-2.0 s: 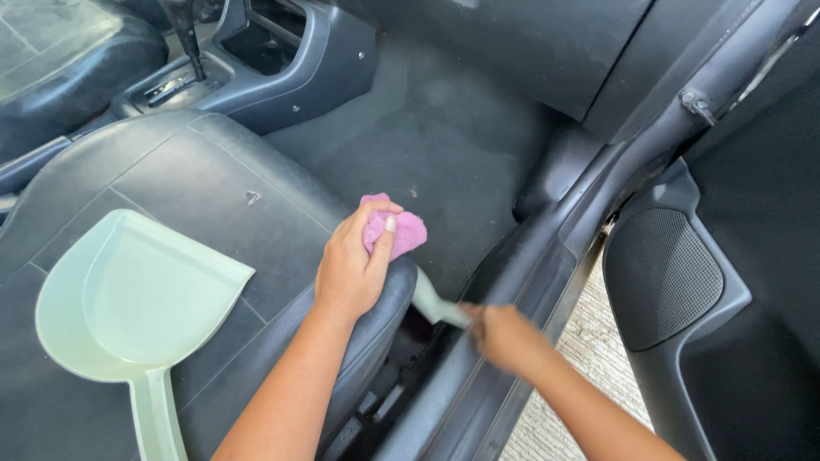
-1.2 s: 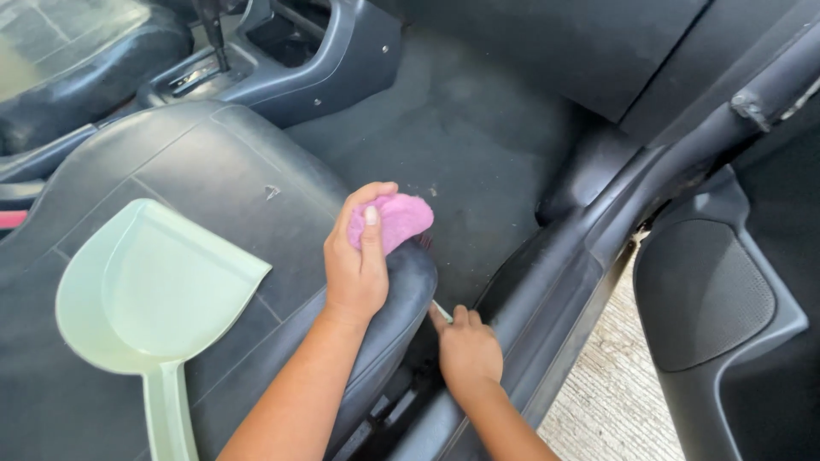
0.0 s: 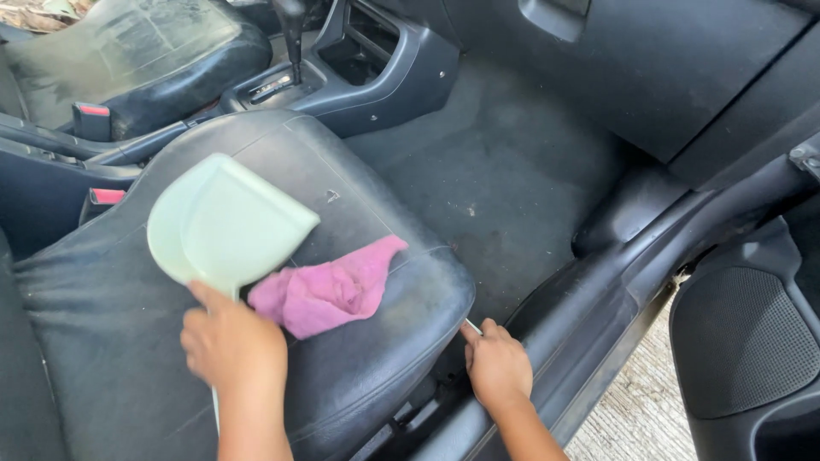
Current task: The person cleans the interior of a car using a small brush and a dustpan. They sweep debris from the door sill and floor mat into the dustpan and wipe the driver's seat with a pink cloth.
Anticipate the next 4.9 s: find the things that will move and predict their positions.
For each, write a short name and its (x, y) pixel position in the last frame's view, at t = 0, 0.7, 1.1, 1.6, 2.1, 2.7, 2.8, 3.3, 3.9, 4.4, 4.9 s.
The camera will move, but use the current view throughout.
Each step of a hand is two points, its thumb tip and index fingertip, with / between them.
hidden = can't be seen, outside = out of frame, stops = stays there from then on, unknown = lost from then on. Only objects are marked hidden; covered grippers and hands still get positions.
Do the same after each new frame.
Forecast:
pale green hand brush: (470, 325) (475, 324) (478, 326) hidden hidden hidden (464, 260) (512, 299) (486, 302) (448, 263) (473, 271)
pale green dustpan: (228, 233) (249, 110) stops
pink cloth: (327, 291) (328, 264) (238, 220) (246, 236) (244, 255) (251, 260) (250, 262) (248, 268) (249, 267) (252, 277) (252, 281)
left hand: (250, 310)/(187, 280) (351, 264)/(330, 242) (251, 209)/(237, 209) (253, 213)/(242, 213) (253, 218)/(241, 219) (256, 221)/(247, 217) (255, 221)/(247, 218) (252, 219)/(246, 221) (252, 214)/(248, 222) (252, 224)/(244, 230) (255, 226)/(249, 234)
right hand: (473, 345)/(461, 326) (473, 343)/(468, 330) (470, 344)/(475, 340) (487, 366)/(492, 351) (481, 345)/(483, 349) (466, 313)/(467, 293) (498, 295)/(501, 287) (567, 317)/(565, 309) (537, 352)/(536, 335) (495, 292)/(498, 287) (520, 294)/(519, 291)

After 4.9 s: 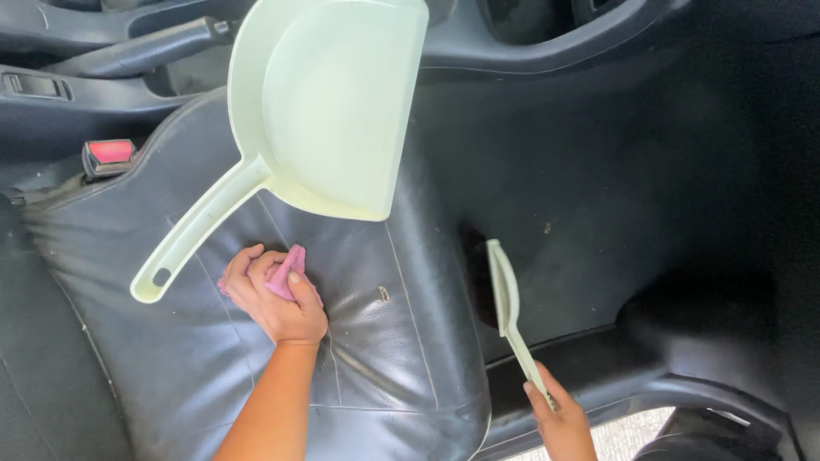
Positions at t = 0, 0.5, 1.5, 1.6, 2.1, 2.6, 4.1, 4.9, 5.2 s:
pale green hand brush: (505, 314) (527, 298) (517, 278) (523, 264) (449, 218) (470, 204) (516, 172) (608, 258) (582, 255)
pink cloth: (283, 273) (289, 271) (277, 273) (279, 275) (275, 269) (437, 319) (467, 267) (474, 272) (478, 271)
left hand: (291, 273)/(284, 256) (294, 273)/(290, 258) (287, 275)/(278, 259) (291, 273)/(277, 256) (284, 275)/(273, 258) (440, 324)/(467, 324) (470, 270)/(479, 254) (483, 278)/(490, 258) (483, 274)/(491, 256)
right hand: (529, 384)/(533, 361) (545, 378)/(548, 351) (557, 352)/(554, 331) (552, 337)/(549, 316) (490, 268)/(482, 251) (506, 264)/(506, 243) (535, 235)/(539, 218) (603, 322)/(611, 309) (593, 316)/(600, 306)

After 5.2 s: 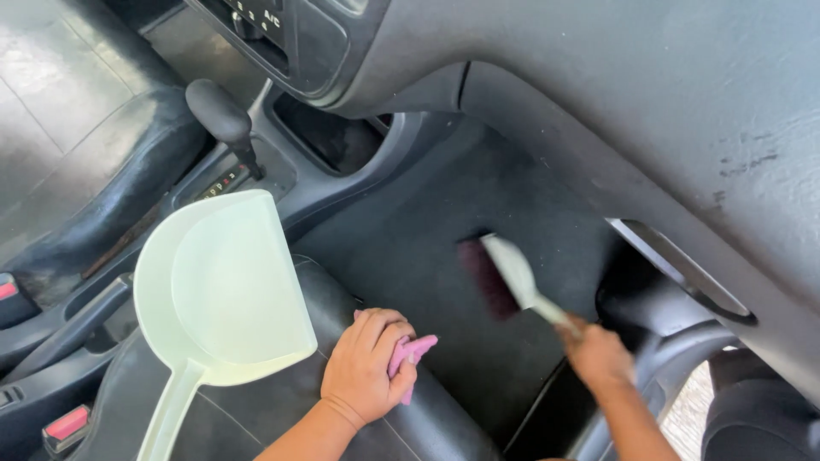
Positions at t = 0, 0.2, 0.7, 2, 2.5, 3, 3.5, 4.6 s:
pale green hand brush: (516, 284) (516, 267) (421, 315) (428, 243) (455, 239) (483, 238) (499, 223) (586, 279)
right hand: (556, 331)/(562, 318) (549, 330)/(554, 314) (488, 335)/(485, 317) (488, 289)/(466, 260) (506, 288)/(490, 260) (521, 293)/(520, 270) (526, 269)/(526, 260) (609, 335)/(618, 324)

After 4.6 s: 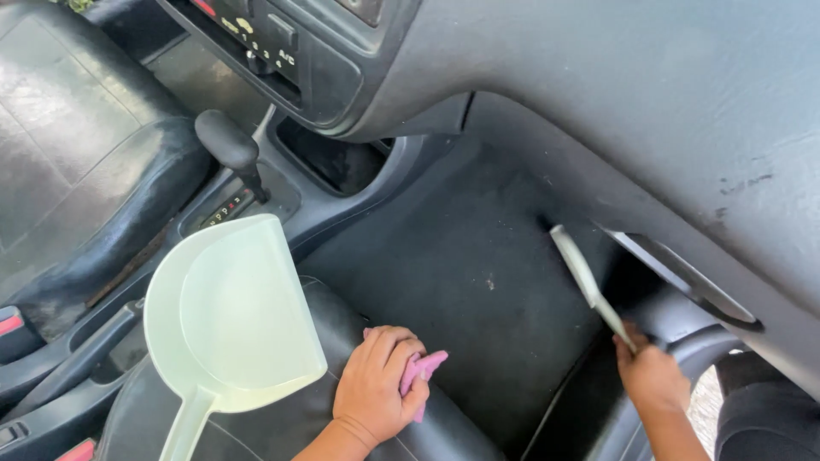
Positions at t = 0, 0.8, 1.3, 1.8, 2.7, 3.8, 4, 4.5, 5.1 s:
pale green hand brush: (588, 284) (539, 422) (542, 418) (505, 355) (463, 328) (616, 301) (569, 288) (552, 260) (623, 263)
pink cloth: (416, 370) (421, 368) (420, 366) (419, 367) (417, 365) (446, 286) (460, 303) (471, 316) (479, 327)
left hand: (423, 371)/(420, 353) (425, 365)/(424, 349) (426, 366)/(425, 349) (424, 368)/(422, 349) (419, 366)/(418, 348) (456, 255)/(453, 262) (462, 270)/(457, 284) (471, 275)/(465, 292) (480, 285)/(469, 297)
right hand: (614, 339)/(623, 328) (611, 434)/(605, 412) (613, 421)/(605, 405) (566, 387)/(564, 371) (526, 357)/(526, 342) (622, 358)/(635, 327) (587, 344)/(589, 312) (577, 321)/(579, 293) (626, 320)/(636, 287)

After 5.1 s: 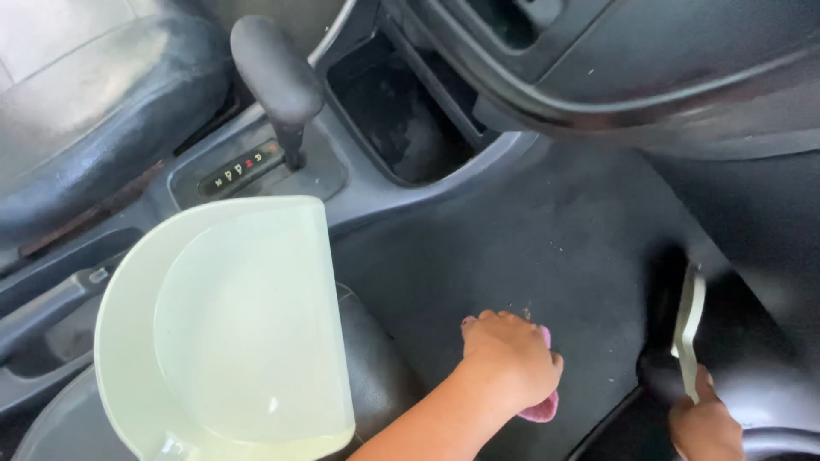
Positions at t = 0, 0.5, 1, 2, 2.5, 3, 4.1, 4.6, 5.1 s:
pale green hand brush: (687, 330) (617, 241) (566, 229) (534, 247) (526, 259) (616, 340) (673, 342) (603, 311) (570, 272)
pink cloth: (542, 400) (539, 407) (540, 409) (536, 401) (526, 393) (521, 390) (518, 386) stops
left hand: (558, 349)/(527, 351) (559, 357)/(530, 364) (558, 361)/(533, 356) (554, 355)/(529, 351) (546, 347)/(521, 344) (537, 344)/(513, 350) (536, 339)/(512, 346) (532, 339)/(506, 348) (531, 338)/(505, 343)
right hand: (680, 398)/(694, 360) (633, 325)/(636, 287) (593, 296)/(594, 260) (569, 314)/(568, 278) (547, 334)/(540, 299) (611, 403)/(605, 370) (661, 402)/(671, 373) (615, 382)/(616, 347) (599, 359)/(603, 320)

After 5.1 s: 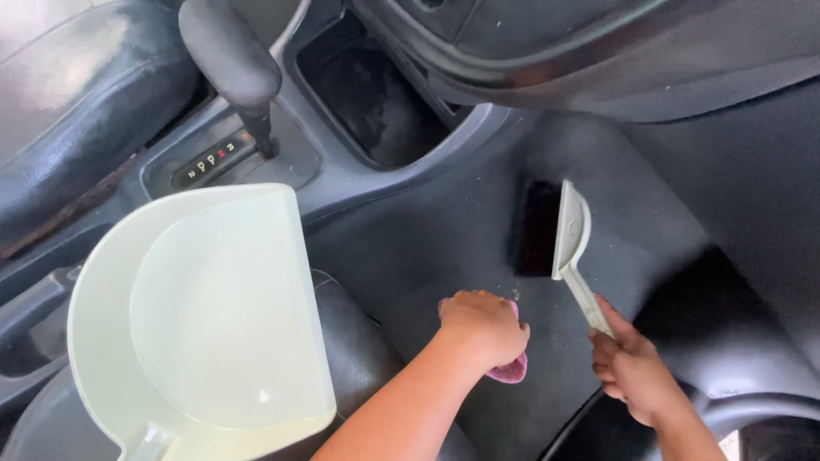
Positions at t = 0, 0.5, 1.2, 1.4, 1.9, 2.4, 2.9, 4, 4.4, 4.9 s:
pale green hand brush: (566, 254) (530, 263) (603, 303) (637, 377) (596, 326) (573, 333) (575, 366) (588, 379) (602, 395) (582, 371)
pink cloth: (510, 366) (510, 367) (499, 354) (498, 350) (475, 332) (402, 385) (332, 410) stops
left hand: (526, 320)/(502, 326) (526, 321)/(501, 326) (515, 315)/(493, 319) (510, 311)/(489, 316) (502, 305)/(490, 296) (444, 401)/(414, 390) (588, 460)/(551, 438) (543, 405)/(524, 410) (546, 409)/(531, 411) (540, 404)/(527, 397)
right hand: (596, 339)/(600, 300) (546, 336)/(542, 290) (626, 408)/(630, 359) (634, 454)/(642, 409) (574, 405)/(594, 385) (558, 439)/(577, 378) outside/(596, 416) outside outside outside

